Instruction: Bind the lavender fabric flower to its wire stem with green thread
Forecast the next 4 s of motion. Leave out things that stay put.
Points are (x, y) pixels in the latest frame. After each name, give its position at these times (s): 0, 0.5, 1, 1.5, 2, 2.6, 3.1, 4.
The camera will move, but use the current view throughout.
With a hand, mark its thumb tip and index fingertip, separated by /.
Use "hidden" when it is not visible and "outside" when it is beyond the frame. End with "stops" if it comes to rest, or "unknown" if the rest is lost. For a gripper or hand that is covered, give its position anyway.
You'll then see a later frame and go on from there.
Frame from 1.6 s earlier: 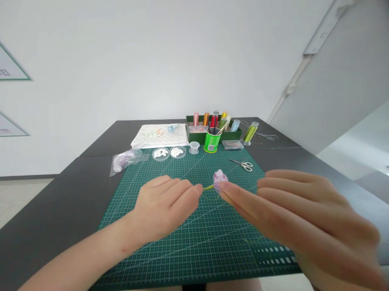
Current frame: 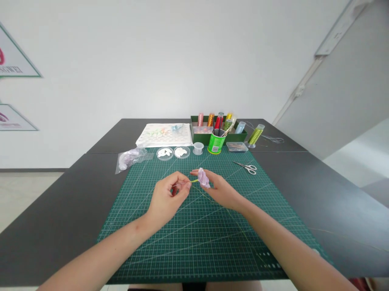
lavender fabric flower on wire stem: (203, 178) (205, 188) (208, 189) (203, 185) (203, 183) (207, 178) (216, 170) (203, 183)
green thread strand: (198, 192) (225, 198) stops
left hand: (188, 183)/(188, 190) (192, 197)/(191, 202) (194, 197)/(195, 202) (197, 195)/(199, 202) (200, 200)/(201, 201) (192, 187)/(199, 190) (190, 189)/(195, 204) (195, 193)/(200, 188)
right hand: (200, 185)/(189, 178) (191, 198)/(182, 193) (198, 192)/(199, 197) (196, 192)/(194, 196) (197, 190)/(197, 194) (199, 184)/(203, 188) (206, 176)/(215, 182) (195, 189)/(199, 195)

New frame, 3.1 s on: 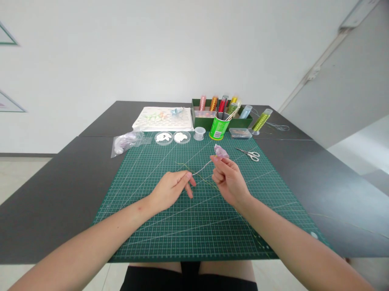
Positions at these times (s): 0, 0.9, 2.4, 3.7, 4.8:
lavender fabric flower on wire stem: (221, 152) (206, 165) (194, 156) (214, 181) (196, 160)
green thread strand: (207, 180) (207, 180) (191, 173) (197, 177) (187, 177)
left hand: (191, 171)/(196, 187) (197, 175)/(202, 171) (186, 165)/(185, 171) (197, 186)/(195, 190) (186, 167)/(188, 172)
right hand: (210, 158)/(219, 165) (198, 171)/(201, 177) (195, 182)/(195, 187) (198, 174)/(195, 176) (192, 186)/(186, 188)

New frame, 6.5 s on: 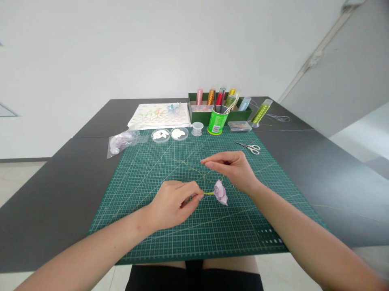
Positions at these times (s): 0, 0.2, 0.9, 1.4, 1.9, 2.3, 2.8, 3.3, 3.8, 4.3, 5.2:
lavender fabric flower on wire stem: (220, 192) (220, 193) (193, 157) (190, 153) (192, 155) (203, 170) (218, 191) (208, 174) (200, 165) (194, 159) (201, 163)
green thread strand: (203, 176) (200, 178) (182, 177) (185, 171) (186, 179) (193, 176) (200, 175) (192, 174) (187, 180) (197, 172) (229, 182)
left hand: (198, 194)/(198, 202) (198, 195)/(198, 201) (182, 166)/(182, 174) (179, 161)/(179, 167) (178, 162)/(180, 167) (189, 176)/(189, 180) (199, 188)/(201, 190) (188, 181)/(191, 184) (186, 170)/(185, 179) (185, 166)/(182, 173) (191, 173)/(188, 182)
right hand: (203, 165)/(201, 163) (200, 167)/(197, 166) (187, 185)/(183, 185) (189, 181)/(189, 184) (189, 194)/(188, 196) (198, 178)/(193, 180) (208, 159)/(197, 166) (207, 155)/(197, 179) (202, 161)/(188, 190) (205, 155)/(207, 163) (193, 170)/(192, 171)

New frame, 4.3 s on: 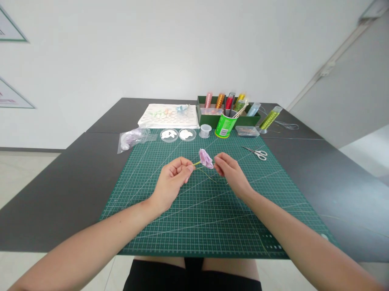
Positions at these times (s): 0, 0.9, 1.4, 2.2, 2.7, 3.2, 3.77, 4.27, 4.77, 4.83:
lavender fabric flower on wire stem: (205, 159) (212, 164) (211, 161) (209, 161) (221, 179) (225, 192) (217, 174) (201, 153) (207, 163) (207, 166)
green thread strand: (205, 171) (241, 182) (241, 182) (241, 182) (205, 176) (211, 180) (204, 173) (196, 171) (203, 175) (205, 175)
left hand: (197, 165)/(193, 171) (201, 172)/(198, 181) (205, 171)/(204, 177) (204, 173)/(199, 180) (208, 183)/(202, 189) (212, 194)/(205, 199) (205, 179)/(197, 186) (190, 160)/(186, 168) (193, 169)/(189, 176) (194, 172)/(191, 178)
right hand: (214, 156)/(215, 164) (203, 170)/(201, 170) (205, 169)/(203, 171) (203, 171)/(202, 173) (201, 171)/(204, 174) (209, 167)/(211, 168) (203, 169)/(204, 173) (200, 180)/(197, 183) (206, 179)/(204, 182) (209, 177)/(207, 179)

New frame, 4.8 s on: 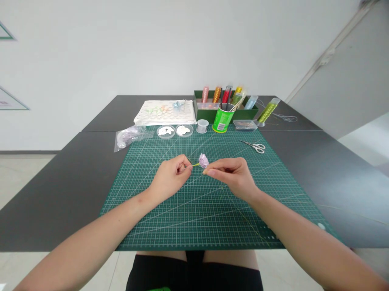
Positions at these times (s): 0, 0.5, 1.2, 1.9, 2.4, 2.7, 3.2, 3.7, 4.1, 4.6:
lavender fabric flower on wire stem: (204, 161) (218, 187) (206, 159) (194, 146) (215, 179) (219, 184) (213, 170) (197, 149) (201, 151) (203, 152)
green thread strand: (199, 170) (204, 169) (199, 170) (194, 171) (208, 170) (206, 166) (197, 167) (191, 170) (191, 174) (203, 167)
left hand: (190, 167)/(188, 173) (200, 187)/(196, 192) (189, 166)/(186, 174) (179, 156)/(178, 162) (195, 182)/(194, 186) (198, 186)/(196, 191) (194, 175)/(192, 183) (182, 159)/(180, 166) (190, 159)/(186, 167) (194, 160)/(189, 168)
right hand: (205, 171)/(203, 174) (206, 159)/(202, 158) unknown

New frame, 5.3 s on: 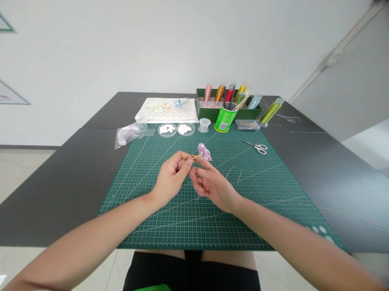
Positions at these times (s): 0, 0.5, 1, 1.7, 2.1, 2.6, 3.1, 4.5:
lavender fabric flower on wire stem: (204, 153) (209, 158) (209, 155) (205, 158) (218, 187) (222, 185) (199, 148) (215, 188)
green thread strand: (232, 173) (232, 173) (232, 173) (198, 169) (204, 174) (204, 173) (193, 165) (207, 173)
left hand: (192, 160)/(192, 166) (198, 167)/(197, 173) (202, 168)/(198, 174) (192, 167)/(189, 173) (197, 188)/(197, 192) (198, 188)/(196, 194) (185, 158)/(181, 165) (196, 188)/(195, 192)
right hand: (196, 168)/(190, 160) (199, 164)/(200, 165) (202, 163)/(200, 165) (203, 173)/(199, 175) (204, 168)/(204, 172) (202, 165)/(206, 169) (198, 172)/(201, 178) (211, 162)/(214, 168)

